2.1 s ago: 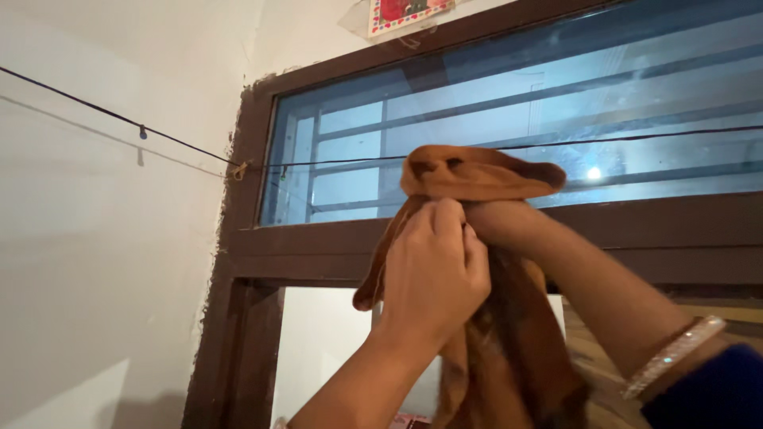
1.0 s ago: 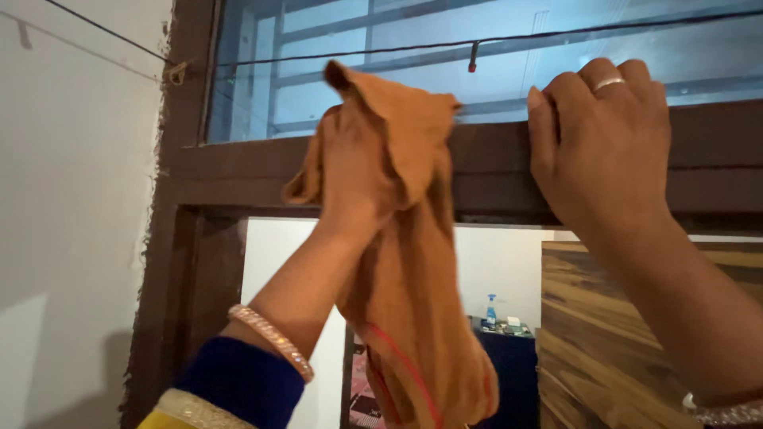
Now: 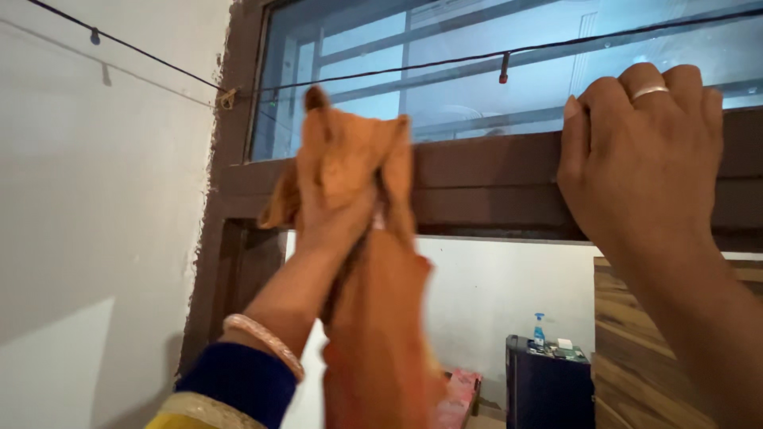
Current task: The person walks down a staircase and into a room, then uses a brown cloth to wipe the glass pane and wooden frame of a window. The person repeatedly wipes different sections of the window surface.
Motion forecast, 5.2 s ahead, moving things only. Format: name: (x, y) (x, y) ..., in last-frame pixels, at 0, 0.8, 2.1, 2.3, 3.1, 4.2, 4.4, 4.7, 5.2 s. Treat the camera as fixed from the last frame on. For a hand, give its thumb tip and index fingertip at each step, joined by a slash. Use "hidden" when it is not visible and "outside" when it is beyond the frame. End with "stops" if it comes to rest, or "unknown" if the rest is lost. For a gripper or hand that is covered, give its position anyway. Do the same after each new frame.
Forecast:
brown cloth: (376, 262) (445, 262) (337, 272) (291, 259) (350, 275) (319, 251) (287, 259) (271, 207) (335, 249)
left hand: (408, 163)/(382, 124) (493, 160)/(463, 109) (346, 138)/(302, 114) (293, 138)/(274, 131) (355, 154)/(311, 120) (328, 147)/(337, 136) (295, 140)/(301, 128) (223, 109)/(289, 108) (348, 136)/(359, 121)
right hand: (584, 113)/(602, 124) (570, 109)/(592, 125) (486, 124)/(505, 134) (499, 133)/(509, 135) (502, 137)/(511, 136) (486, 118)/(507, 135) (483, 119)/(505, 136) (485, 117)/(505, 124) (488, 119)/(511, 132)

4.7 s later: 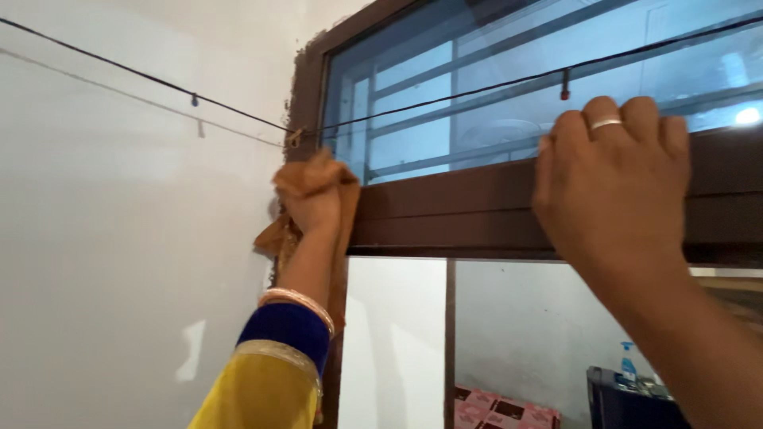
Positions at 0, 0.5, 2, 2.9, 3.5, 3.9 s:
brown cloth: (336, 238) (398, 278) (400, 254) (333, 243) (344, 292) (406, 278)
left hand: (293, 151)/(351, 145) (408, 167)/(417, 152) (399, 173)/(400, 134) (331, 172)/(331, 182) (351, 209)/(369, 202) (420, 145)/(433, 141)
right hand: (552, 139)/(576, 145) (556, 141)/(583, 152) (556, 139)/(571, 147) (562, 139)/(572, 150) (559, 150)/(567, 146) (430, 315)/(448, 286)

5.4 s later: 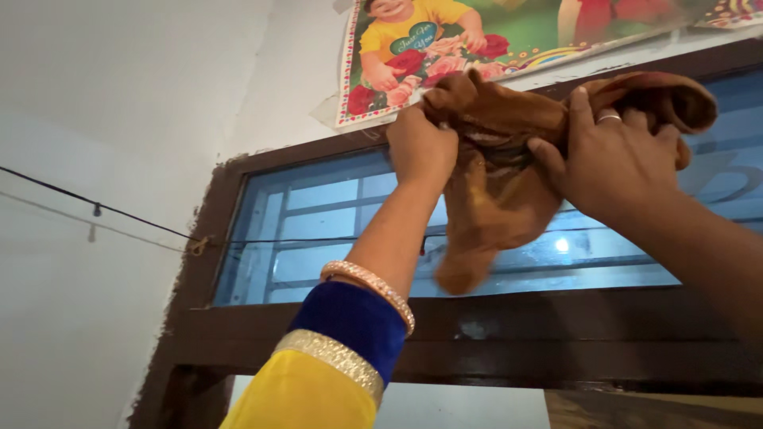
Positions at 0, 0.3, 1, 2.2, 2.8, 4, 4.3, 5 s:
brown cloth: (519, 149) (540, 173) (472, 191) (509, 156) (405, 193) (438, 182) (375, 187) (381, 180)
left hand: (447, 126)/(442, 113) (501, 167)/(487, 145) (435, 170)/(431, 168) (533, 169)/(516, 154) (396, 189)/(396, 183) (456, 162)/(445, 142) (389, 168)/(378, 151) (414, 178)/(396, 139)
right hand: (537, 148)/(587, 88) (550, 161)/(596, 95) (488, 184)/(505, 162) (544, 173)/(548, 155) (533, 219)/(528, 203) (512, 225)/(519, 211) (519, 225)/(526, 217) (488, 223)/(491, 204)

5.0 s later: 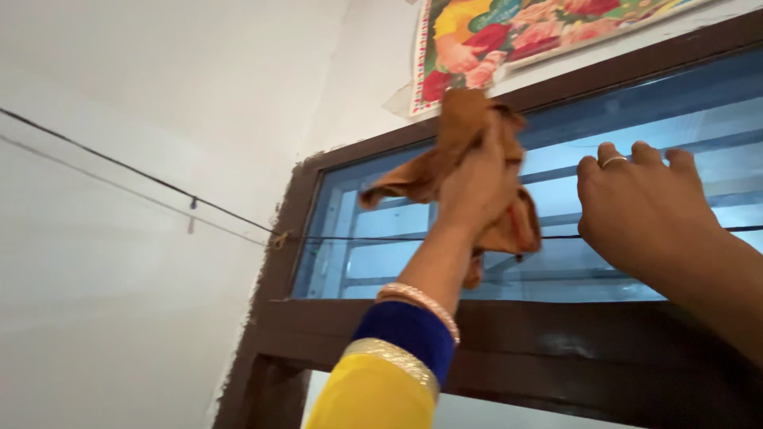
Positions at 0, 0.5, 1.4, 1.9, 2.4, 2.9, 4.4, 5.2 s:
brown cloth: (465, 167) (419, 190) (345, 225) (402, 194) (432, 186) (382, 193) (437, 188) (349, 220)
left hand: (505, 161)/(483, 119) (436, 161)/(423, 150) (353, 184)/(328, 186) (431, 161)/(417, 130) (461, 156)/(449, 140) (403, 157)/(372, 140) (477, 159)/(446, 141) (373, 186)/(344, 177)
right hand: (607, 211)/(610, 187) (545, 207)/(565, 200) (550, 211)/(565, 203) (562, 211)/(565, 181) (568, 214)/(562, 178) (563, 210)/(562, 180) (571, 213)/(569, 191) (570, 208)/(581, 211)

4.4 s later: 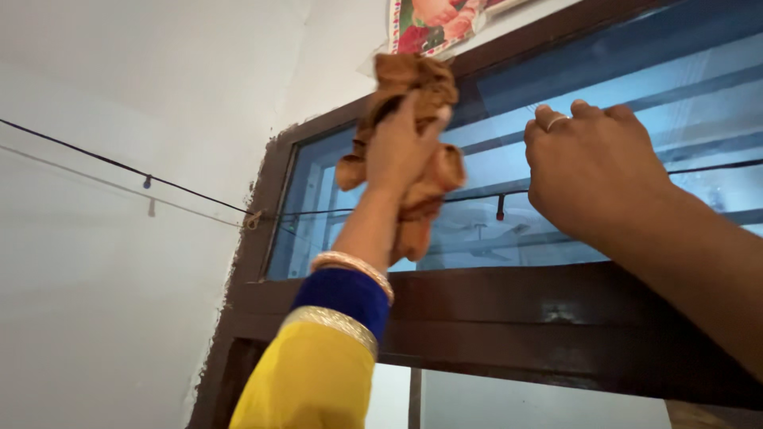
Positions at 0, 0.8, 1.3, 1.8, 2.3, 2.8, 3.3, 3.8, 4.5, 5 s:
brown cloth: (411, 149) (323, 192) (470, 157) (318, 189) (365, 187) (414, 172) (380, 168) (316, 191) (479, 151) (339, 188)
left hand: (452, 113)/(420, 96) (346, 152)/(315, 146) (509, 139)/(476, 103) (345, 156)/(320, 150) (401, 148)/(381, 127) (455, 126)/(434, 114) (403, 123)/(390, 120) (338, 156)/(308, 156) (509, 139)/(483, 119) (363, 157)/(334, 149)
right hand: (555, 165)/(553, 141) (553, 159)/(566, 161) (566, 158)/(545, 136) (569, 156)/(562, 154) (555, 157)/(553, 154) (565, 160)/(548, 151) (565, 160)/(547, 144) (565, 163)/(549, 146) (603, 155)/(581, 141) (603, 162)/(581, 156)

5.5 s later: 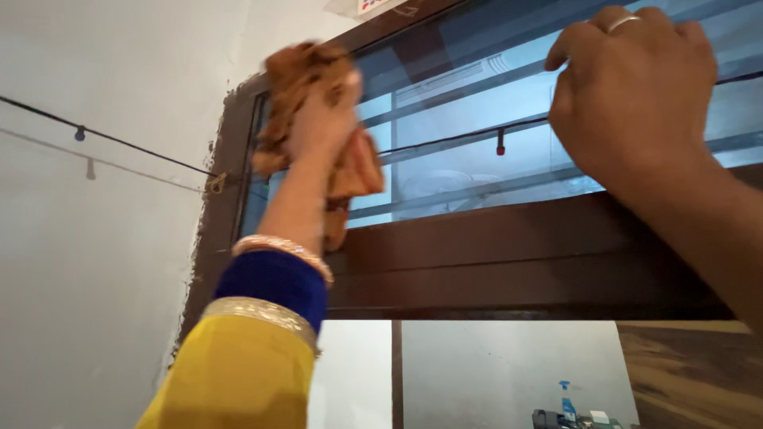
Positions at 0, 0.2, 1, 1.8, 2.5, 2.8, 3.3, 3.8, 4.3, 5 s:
brown cloth: (324, 131) (446, 98) (328, 105) (478, 63) (642, 47) outside outside outside outside outside
left hand: (360, 75)/(327, 82) (500, 56)/(467, 53) (343, 63)/(312, 73) (524, 54)/(492, 44) outside outside (722, 27)/outside (753, 2)/outside outside outside
right hand: (603, 83)/(574, 75) (610, 77)/(580, 74) (612, 68)/(580, 65) (606, 15)/outside (636, 51)/outside outside outside outside outside outside

